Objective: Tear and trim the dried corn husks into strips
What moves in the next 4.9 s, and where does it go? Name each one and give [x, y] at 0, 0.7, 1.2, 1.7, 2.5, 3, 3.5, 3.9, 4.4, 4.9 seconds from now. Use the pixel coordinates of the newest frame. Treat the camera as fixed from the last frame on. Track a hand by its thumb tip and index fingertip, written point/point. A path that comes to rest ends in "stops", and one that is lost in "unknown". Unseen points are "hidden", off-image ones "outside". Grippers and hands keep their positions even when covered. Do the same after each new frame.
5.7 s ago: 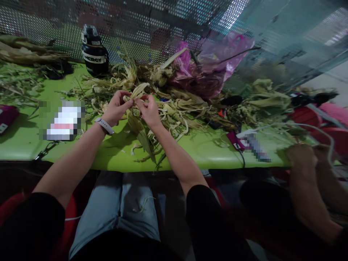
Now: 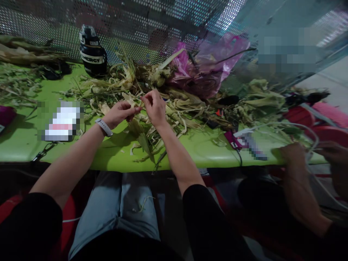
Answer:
pale dried corn husk piece: [136, 105] [129, 96] [122, 95] [129, 97] [136, 108] [140, 105] [137, 103] [139, 100] [130, 97] [126, 95]
left hand: [142, 110]/[132, 117] [135, 97]/[132, 104] [128, 92]/[124, 92] [135, 101]/[132, 102] [144, 117]/[139, 121] [144, 108]/[139, 116] [140, 106]/[136, 112] [138, 100]/[139, 109] [132, 96]/[129, 102] [128, 94]/[130, 97]
right hand: [140, 97]/[143, 98] [129, 105]/[130, 108] [129, 105]/[132, 112] [135, 101]/[137, 109] [132, 104]/[132, 106] [147, 88]/[142, 99] [141, 90]/[149, 106] [150, 86]/[149, 106] [134, 98]/[140, 110] [133, 99]/[135, 110]

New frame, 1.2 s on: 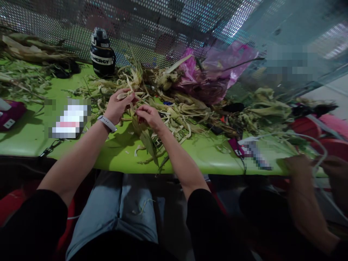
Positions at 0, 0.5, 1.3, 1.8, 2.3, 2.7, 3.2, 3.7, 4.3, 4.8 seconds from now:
pale dried corn husk piece: [131, 96] [138, 98] [143, 110] [148, 107] [145, 105] [147, 102] [138, 98] [135, 96] [133, 99] [136, 100]
left hand: [137, 93]/[133, 93] [144, 103]/[139, 104] [151, 119]/[145, 122] [152, 110]/[146, 117] [147, 108]/[143, 114] [146, 102]/[146, 111] [140, 98]/[137, 103] [137, 96]/[138, 99] [140, 100]/[138, 102] [142, 102]/[135, 109]
right hand: [137, 107]/[139, 114] [143, 103]/[144, 111] [141, 105]/[139, 107] [156, 91]/[150, 101] [150, 93]/[156, 108] [159, 89]/[156, 108] [143, 100]/[147, 112] [141, 100]/[142, 112] [132, 109]/[136, 116] [137, 104]/[141, 115]

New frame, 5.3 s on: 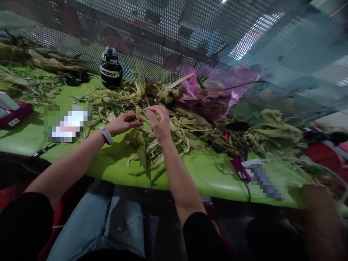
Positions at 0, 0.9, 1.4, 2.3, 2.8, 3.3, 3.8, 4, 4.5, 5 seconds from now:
pale dried corn husk piece: [139, 117] [142, 114] [143, 120] [137, 106] [134, 106] [134, 105] [136, 107] [136, 108] [141, 112] [142, 114]
left hand: [143, 125]/[141, 123] [145, 118]/[141, 121] [145, 120]/[142, 125] [138, 109]/[140, 110] [137, 109]/[138, 112] [136, 107]/[135, 111] [137, 107]/[131, 117] [139, 110]/[130, 118] [144, 118]/[135, 126] [145, 121]/[139, 129]
right hand: [145, 111]/[145, 114] [152, 103]/[149, 116] [152, 103]/[150, 115] [136, 112]/[136, 118] [131, 115]/[135, 121] [140, 110]/[138, 121] [135, 116]/[138, 121] [137, 115]/[141, 121] [143, 111]/[143, 116] [146, 109]/[143, 115]

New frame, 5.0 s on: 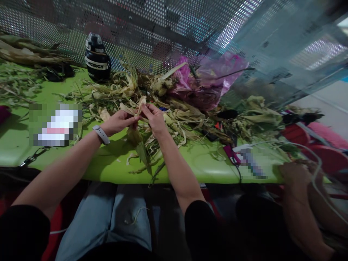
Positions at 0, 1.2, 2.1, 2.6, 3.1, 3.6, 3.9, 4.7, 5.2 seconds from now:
pale dried corn husk piece: [138, 111] [128, 101] [126, 102] [134, 104] [138, 112] [137, 107] [134, 103] [136, 112] [136, 109]
left hand: [142, 118]/[136, 126] [133, 105]/[131, 109] [131, 104]/[131, 104] [137, 111]/[135, 110] [142, 117]/[139, 120] [137, 108]/[137, 114] [135, 107]/[132, 104] [139, 113]/[133, 108] [140, 114]/[135, 108]
right hand: [142, 104]/[139, 111] [132, 112]/[136, 121] [128, 115]/[131, 123] [146, 103]/[144, 109] [143, 103]/[143, 109] [147, 101]/[143, 113] [137, 108]/[138, 116] [140, 105]/[137, 110] [140, 109]/[140, 108]

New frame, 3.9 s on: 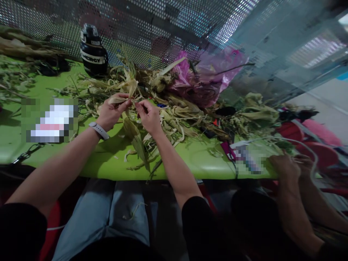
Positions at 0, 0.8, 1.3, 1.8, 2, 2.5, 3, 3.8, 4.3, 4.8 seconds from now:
pale dried corn husk piece: [131, 99] [134, 108] [133, 104] [133, 110] [133, 110] [134, 113] [128, 99] [131, 99] [133, 101] [127, 100]
left hand: [132, 102]/[129, 100] [137, 109]/[130, 103] [137, 110]/[133, 103] [139, 119]/[135, 117] [140, 121]/[134, 119] [142, 120]/[137, 117] [131, 97]/[132, 111] [132, 98]/[130, 111] [135, 104]/[135, 110] [130, 100]/[127, 105]
right hand: [135, 104]/[136, 111] [137, 101]/[135, 106] [137, 104]/[137, 104] [135, 104]/[137, 110] [136, 102]/[138, 111] [139, 100]/[138, 108] [143, 96]/[138, 106] [133, 108]/[133, 110] [135, 105]/[137, 109] [128, 109]/[131, 106]

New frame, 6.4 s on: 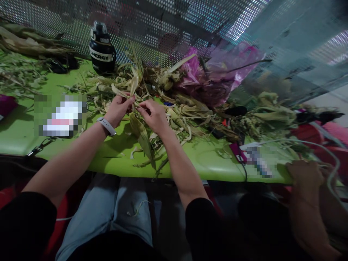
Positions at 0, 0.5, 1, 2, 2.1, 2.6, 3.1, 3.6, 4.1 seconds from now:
pale dried corn husk piece: [133, 96] [133, 102] [136, 99] [142, 98] [142, 98] [136, 97] [141, 98] [143, 96] [137, 94]
left hand: [136, 98]/[133, 98] [139, 110]/[135, 107] [137, 106]/[133, 96] [143, 106]/[141, 100] [142, 105]/[141, 100] [136, 102]/[133, 96] [136, 107]/[140, 104] [144, 103]/[140, 98] [137, 97]/[133, 94]
right hand: [136, 108]/[137, 110] [135, 110]/[135, 110] [139, 104]/[142, 108] [144, 99]/[145, 104] [143, 100]/[143, 102] [140, 104]/[139, 104] [142, 101]/[142, 104] [144, 97]/[145, 102] [137, 103]/[143, 96]

